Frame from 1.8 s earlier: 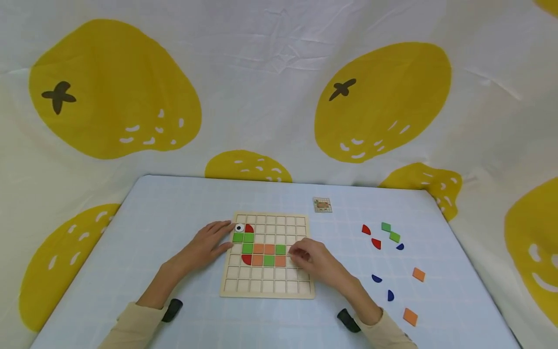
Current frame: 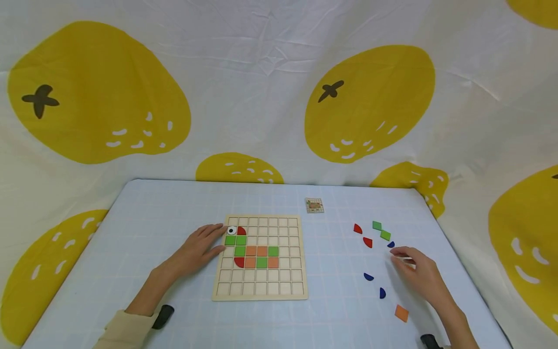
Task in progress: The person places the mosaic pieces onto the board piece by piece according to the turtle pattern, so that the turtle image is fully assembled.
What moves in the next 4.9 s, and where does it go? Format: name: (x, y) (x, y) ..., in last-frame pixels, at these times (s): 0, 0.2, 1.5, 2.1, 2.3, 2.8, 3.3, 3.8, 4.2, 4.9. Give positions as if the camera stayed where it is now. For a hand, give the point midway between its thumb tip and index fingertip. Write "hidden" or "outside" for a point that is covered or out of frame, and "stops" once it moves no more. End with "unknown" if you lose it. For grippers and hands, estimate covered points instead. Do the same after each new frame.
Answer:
orange square tile: hidden hidden (402, 266) (385, 254) (378, 250) (358, 243) (340, 240) (321, 238) (305, 241) (286, 250)
right hand: (393, 258) (403, 263) (402, 267) (385, 254) (378, 252) (359, 244) (341, 241) (322, 240) (305, 243) (287, 251)

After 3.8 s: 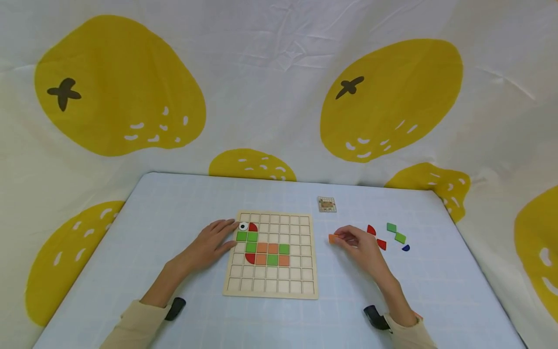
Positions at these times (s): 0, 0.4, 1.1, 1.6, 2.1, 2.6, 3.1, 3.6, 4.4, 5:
orange square tile: (333, 238) (317, 240) (297, 248) stops
right hand: (334, 241) (317, 243) (298, 250) (295, 251) (301, 251) (320, 253) (346, 258) (371, 266) (398, 294) (403, 306)

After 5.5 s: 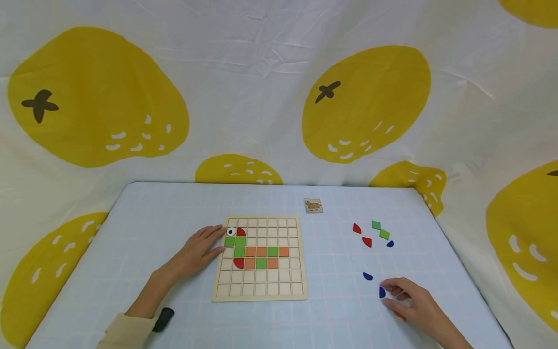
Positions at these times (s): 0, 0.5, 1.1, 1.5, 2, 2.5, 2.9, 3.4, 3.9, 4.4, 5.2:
light green square tile: (385, 235) (385, 235) (385, 235) (385, 235) (384, 236) (382, 236) (380, 237) (371, 238) (354, 238) (333, 239) (299, 247)
right hand: (383, 297) (385, 299) (384, 270) (386, 249) (385, 242) (385, 240) (383, 241) (372, 239) (357, 240) (334, 241) (299, 249)

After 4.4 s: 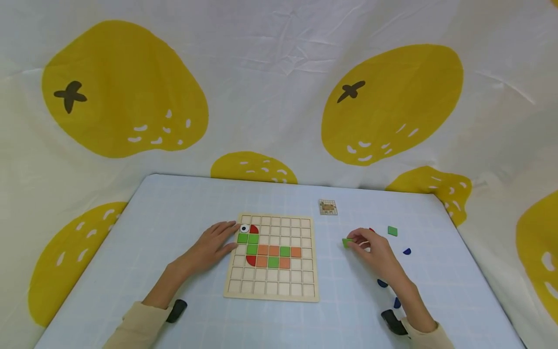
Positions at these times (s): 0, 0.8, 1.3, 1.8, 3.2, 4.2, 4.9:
light green square tile: (347, 242) (311, 248) (299, 255) (296, 263) stops
right hand: (349, 245) (312, 251) (300, 258) (296, 265) (344, 238) (385, 229) (389, 234)

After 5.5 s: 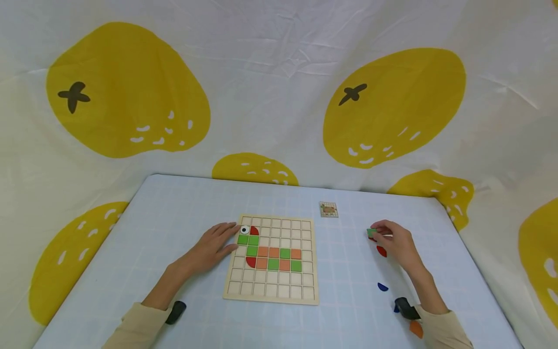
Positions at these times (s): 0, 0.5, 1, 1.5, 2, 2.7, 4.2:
darker green square tile: (371, 233) (346, 231) (317, 231) (293, 235) (279, 239) stops
right hand: (373, 233) (347, 231) (318, 232) (294, 236) (279, 241) (274, 242) (325, 263)

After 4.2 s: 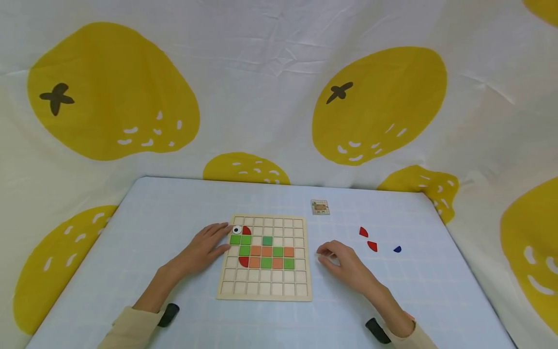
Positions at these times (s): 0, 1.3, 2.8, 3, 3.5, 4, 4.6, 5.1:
orange square tile: (407, 319) (407, 319) (407, 315) (404, 311) (384, 289) (362, 273) (337, 259) (319, 250)
right hand: (317, 260) (385, 290) (401, 319) (399, 314) (380, 294) (361, 277) (336, 264) (320, 254)

